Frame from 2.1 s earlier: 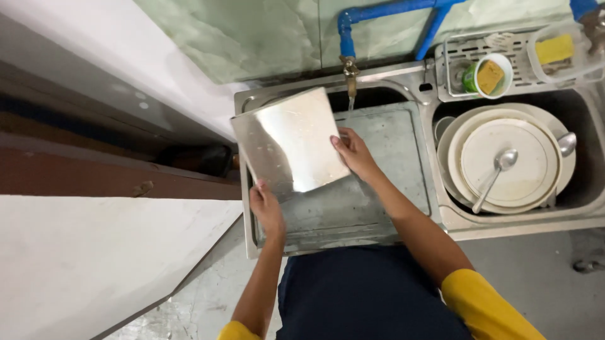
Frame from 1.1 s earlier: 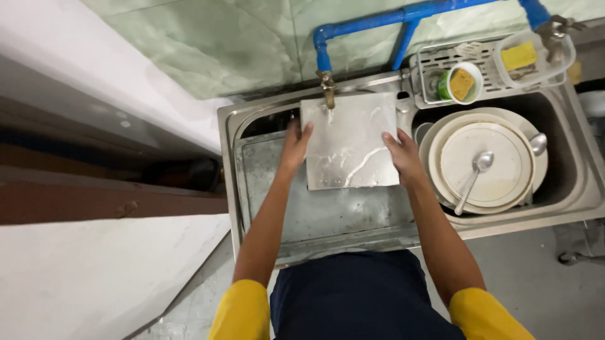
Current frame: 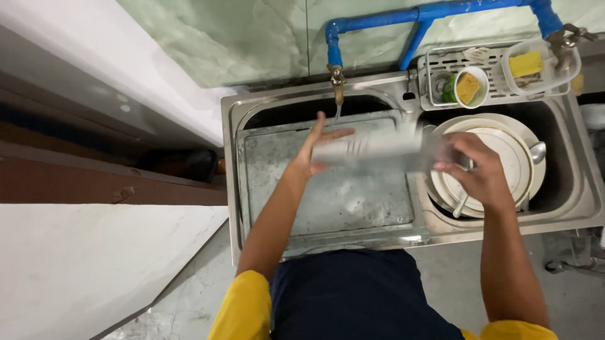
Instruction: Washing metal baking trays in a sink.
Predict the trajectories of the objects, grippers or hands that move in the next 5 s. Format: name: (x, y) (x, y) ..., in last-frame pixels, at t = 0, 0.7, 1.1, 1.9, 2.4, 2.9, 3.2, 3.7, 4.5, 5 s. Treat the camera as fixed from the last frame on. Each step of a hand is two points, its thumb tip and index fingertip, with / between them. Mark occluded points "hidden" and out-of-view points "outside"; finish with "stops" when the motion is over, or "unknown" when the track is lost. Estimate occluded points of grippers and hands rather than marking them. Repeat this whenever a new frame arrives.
square metal baking pan: (378, 151) (310, 154) (342, 124) (427, 110) (426, 116) (427, 130) (422, 140) (355, 189) (360, 186) (350, 181)
left hand: (321, 116)/(346, 130) (273, 148)/(268, 135) (306, 112)/(299, 104) (333, 73)/(346, 73) (346, 78)/(330, 76) (323, 77)/(336, 67) (307, 106)/(307, 105) (311, 180)/(309, 167) (329, 192)/(319, 164) (302, 196)/(277, 169)
right hand: (434, 168)/(437, 150) (340, 143)/(348, 133) (380, 120)/(384, 107) (467, 135)/(475, 125) (470, 152)/(476, 148) (482, 157)/(491, 151) (483, 170)/(491, 162) (399, 206)/(385, 182) (361, 180)/(368, 189) (382, 210)/(385, 193)

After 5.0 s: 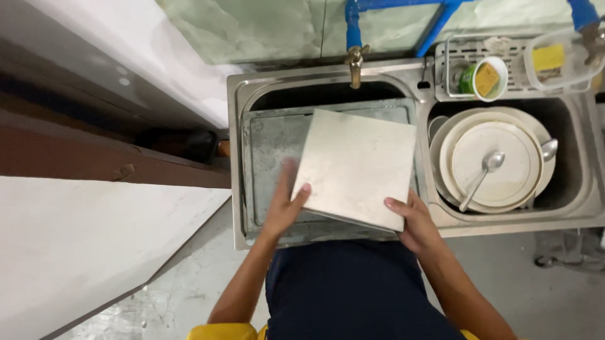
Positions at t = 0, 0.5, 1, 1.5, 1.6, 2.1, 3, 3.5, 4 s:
square metal baking pan: (357, 170) (366, 174) (434, 160) (394, 197) (398, 189) (401, 177) (356, 131) (427, 177) (379, 141)
left hand: (309, 183)/(283, 154) (345, 158)/(325, 121) (281, 146)/(259, 115) (309, 132)/(297, 112) (307, 133)/(294, 116) (308, 132)/(299, 114) (360, 189)/(344, 197) (378, 225)/(381, 205) (366, 211)/(360, 206)
right hand: (389, 201)/(392, 184) (384, 205)/(394, 182) (416, 217)/(430, 225) (387, 237)/(397, 229) (389, 235)/(400, 228) (388, 233)/(400, 222) (489, 166)/(492, 151) (462, 163)/(492, 153) (504, 161)/(507, 130)

